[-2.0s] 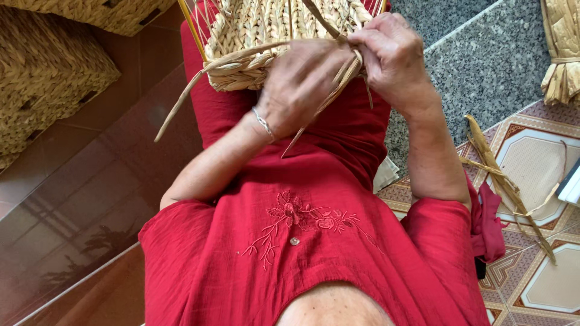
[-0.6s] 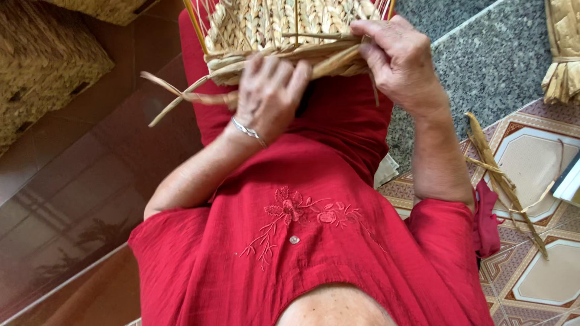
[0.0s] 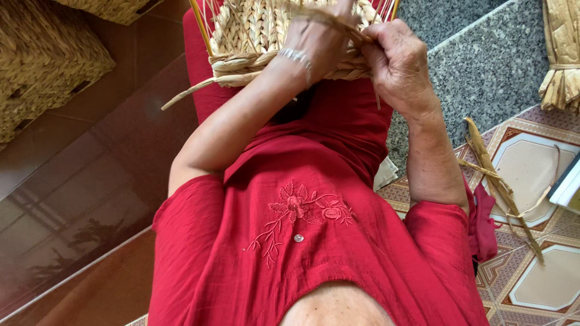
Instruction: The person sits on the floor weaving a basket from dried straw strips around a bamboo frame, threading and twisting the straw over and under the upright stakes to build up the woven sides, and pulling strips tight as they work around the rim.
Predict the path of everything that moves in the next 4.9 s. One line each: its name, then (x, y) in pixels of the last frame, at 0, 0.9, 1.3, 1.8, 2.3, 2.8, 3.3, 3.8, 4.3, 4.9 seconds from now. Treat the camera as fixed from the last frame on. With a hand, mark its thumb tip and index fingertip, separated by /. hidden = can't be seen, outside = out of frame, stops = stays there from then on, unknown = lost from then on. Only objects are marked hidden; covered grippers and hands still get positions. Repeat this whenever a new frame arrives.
woven straw basket: (285, 36) (297, 37) (312, 39) (318, 34) (310, 34) (298, 36) stops
wide dried straw strip: (501, 186) (501, 186) (501, 186) (501, 177) (469, 112) (374, 74) (356, 75) (346, 64) (354, 70) (348, 84)
thin straw scrap: (482, 170) (482, 170) (482, 170) (482, 170) (479, 125) (491, 108) (478, 107) (485, 110) stops
left hand: (353, 32)/(351, 21) (286, 52)/(289, 47) (279, 47)/(281, 42) (285, 45)/(285, 40) (355, 79)/(353, 54) (320, 30)/(325, 21) (325, 49)/(337, 39) (290, 23)/(315, 21) (290, 55)/(300, 25) (291, 71)/(299, 46)
right hand: (369, 42)/(367, 39) (349, 32)/(354, 29) (464, 66)/(464, 73) (486, 103)/(481, 106) (402, 66)/(411, 60) (374, 74)/(371, 65) (341, 77)/(350, 58) (331, 68)/(337, 55) (358, 72)/(361, 72) (355, 85)/(354, 83)

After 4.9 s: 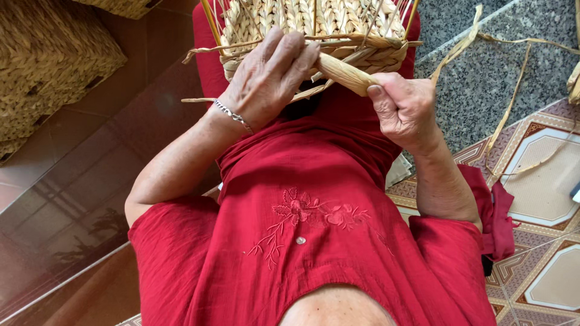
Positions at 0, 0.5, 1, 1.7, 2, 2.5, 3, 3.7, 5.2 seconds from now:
wide dried straw strip: (362, 83) (344, 79) (354, 85) (425, 81) (429, 78) (372, 68) (340, 79) stops
left hand: (302, 69)/(312, 44) (307, 75)/(306, 66) (301, 86)/(309, 69) (343, 110)/(347, 72) (344, 97)/(342, 79) (272, 59)/(282, 37) (291, 91)/(300, 56) (315, 101)/(310, 107) (330, 86)/(327, 71)
right hand: (369, 83)/(369, 82) (351, 86)/(348, 69) (363, 83)/(363, 81) (355, 82)/(357, 75) (355, 80)/(355, 73) (373, 78)/(384, 57) (361, 77)/(367, 72) (347, 68)/(347, 65) (354, 67)/(353, 63)

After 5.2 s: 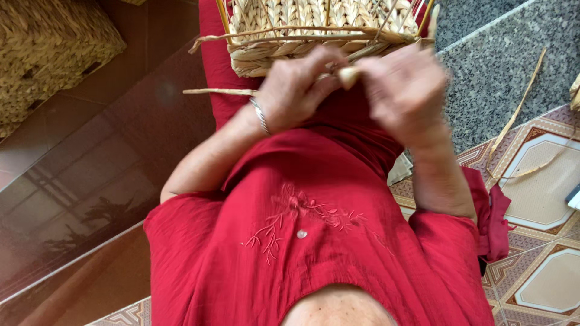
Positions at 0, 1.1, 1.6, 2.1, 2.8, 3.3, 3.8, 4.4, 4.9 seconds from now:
wide dried straw strip: (350, 75) (433, 56) (435, 68) (409, 68) (181, 70) (152, 51) (75, 0) (267, 61) (277, 55)
long narrow bent straw strip: hidden hidden hidden hidden hidden outside (530, 120) stops
left hand: (340, 81)/(339, 65) (348, 100)/(349, 95) (371, 122)/(363, 122) (346, 100)/(367, 83) outside unknown

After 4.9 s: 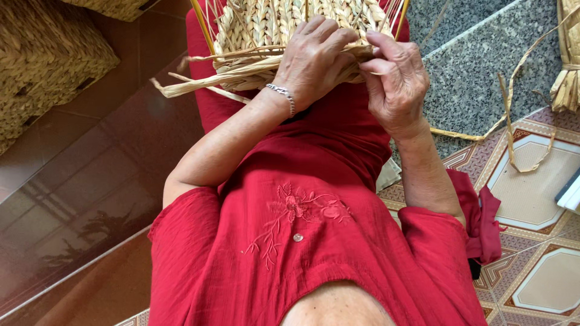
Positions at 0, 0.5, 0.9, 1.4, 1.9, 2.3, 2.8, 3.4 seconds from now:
woven straw basket: (299, 36) (298, 36) (301, 34) (299, 35) (295, 35) (302, 37) (297, 41) (292, 48)
wide dried straw strip: (258, 69) (255, 72) (229, 84) (237, 95) (251, 87) (311, 84) (303, 89) (299, 90)
left hand: (351, 55)/(349, 42) (321, 96)/(319, 69) (304, 64)/(311, 46) (327, 31)/(329, 10) (322, 89)/(331, 72) (303, 59)/(280, 16) (286, 85)/(274, 79) (276, 90)/(270, 64)
right hand: (361, 63)/(369, 63) (361, 34)/(379, 10) (352, 61)/(345, 45) (353, 46)/(352, 39) (341, 39)/(342, 36) (340, 49)/(337, 49) (334, 40)/(338, 39) (335, 36)/(339, 23)

